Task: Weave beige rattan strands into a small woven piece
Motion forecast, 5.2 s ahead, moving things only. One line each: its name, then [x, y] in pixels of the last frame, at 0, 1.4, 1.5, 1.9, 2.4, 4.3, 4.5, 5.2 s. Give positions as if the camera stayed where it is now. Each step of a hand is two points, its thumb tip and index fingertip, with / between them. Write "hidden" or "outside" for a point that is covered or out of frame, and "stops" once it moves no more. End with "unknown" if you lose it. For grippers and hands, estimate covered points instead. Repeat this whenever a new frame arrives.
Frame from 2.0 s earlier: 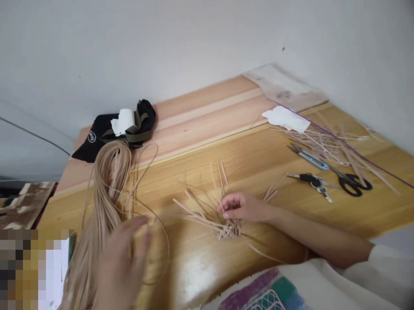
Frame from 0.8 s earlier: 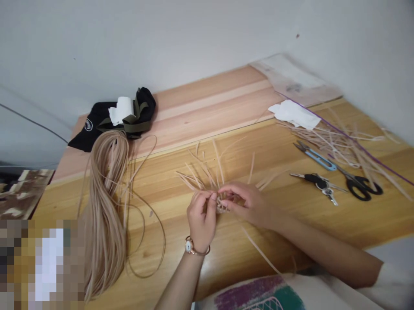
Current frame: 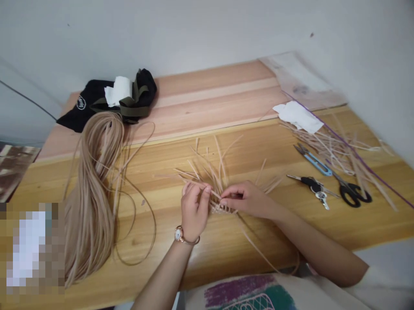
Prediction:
small woven beige rattan piece: [222, 204] [215, 176] [217, 176] [220, 174] [217, 175] [210, 176] [211, 176] [217, 178]
left hand: [208, 189]/[211, 193] [212, 173]/[210, 169] [213, 174]/[212, 173] [216, 178]/[213, 176] [215, 178]/[213, 174] [200, 173]/[185, 156] [207, 181]/[208, 173] [218, 186]/[216, 185]
right hand: [221, 202]/[220, 204] [216, 173]/[212, 172] [216, 173]/[214, 174] [223, 167]/[223, 169] [221, 175]/[218, 176] [212, 174]/[209, 176] [213, 174]/[209, 173] [216, 169]/[215, 170]

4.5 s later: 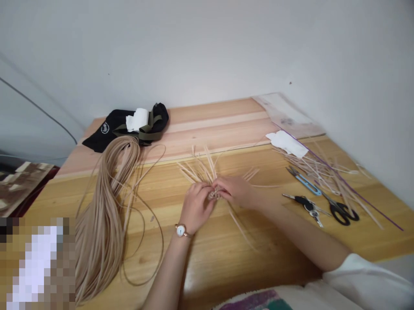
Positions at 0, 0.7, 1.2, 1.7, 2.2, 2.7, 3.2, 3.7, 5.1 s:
small woven beige rattan piece: [215, 194] [221, 196] [219, 198] [224, 201] [228, 204] [224, 206] [223, 207] [224, 203] [226, 200]
left hand: [213, 198]/[214, 191] [222, 203]/[221, 202] [221, 199]/[216, 202] [221, 199]/[216, 196] [219, 200]/[222, 202] [222, 187]/[220, 191] [223, 189]/[220, 191] [225, 198]/[219, 204] [226, 202]/[224, 201]
right hand: [218, 192]/[214, 191] [221, 188]/[220, 189] [222, 196]/[219, 196] [223, 199]/[222, 199] [229, 207]/[227, 204] [222, 206]/[222, 206] [223, 216]/[224, 211] [225, 204]/[223, 197] [229, 182]/[225, 182]

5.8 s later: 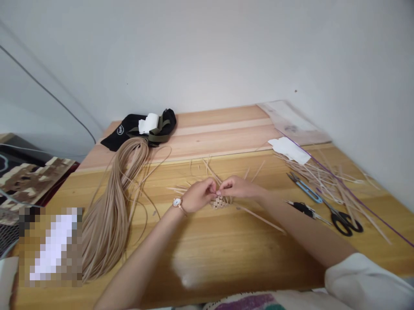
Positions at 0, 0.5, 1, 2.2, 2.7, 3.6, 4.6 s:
small woven beige rattan piece: [221, 200] [220, 207] [220, 211] [221, 210] [223, 204] [222, 205] [230, 204]
left hand: [217, 196]/[214, 193] [217, 195]/[217, 200] [216, 200]/[213, 206] [219, 202]/[216, 207] [221, 204]/[221, 206] [219, 204]/[220, 206] [231, 206]/[226, 204]
right hand: [216, 195]/[220, 198] [217, 202]/[219, 205] [220, 212]/[221, 212] [223, 207]/[220, 210] [223, 201]/[219, 198] [223, 199]/[221, 197] unknown

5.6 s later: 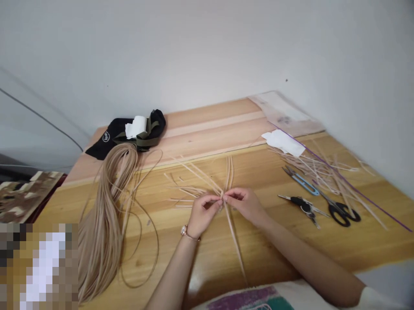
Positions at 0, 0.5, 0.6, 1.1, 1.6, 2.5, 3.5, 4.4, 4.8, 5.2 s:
right hand: [223, 197]/[221, 199] [222, 198]/[220, 203] [223, 198]/[221, 205] [228, 202]/[225, 206] [221, 203]/[222, 203] [221, 193]/[225, 197] [223, 193]/[227, 193] [218, 200]/[219, 201] [219, 190]/[220, 194] [218, 190]/[217, 194]

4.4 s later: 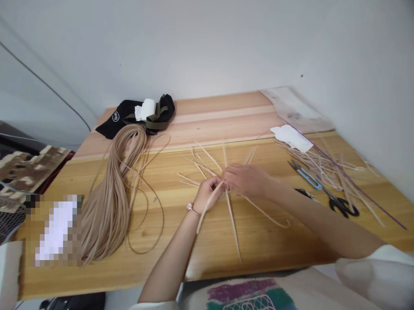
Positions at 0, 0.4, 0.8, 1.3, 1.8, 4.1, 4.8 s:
right hand: [225, 182]/[225, 185] [226, 174]/[226, 178] [225, 173]/[224, 178] [230, 175]/[226, 178] [224, 178]/[222, 174] unknown

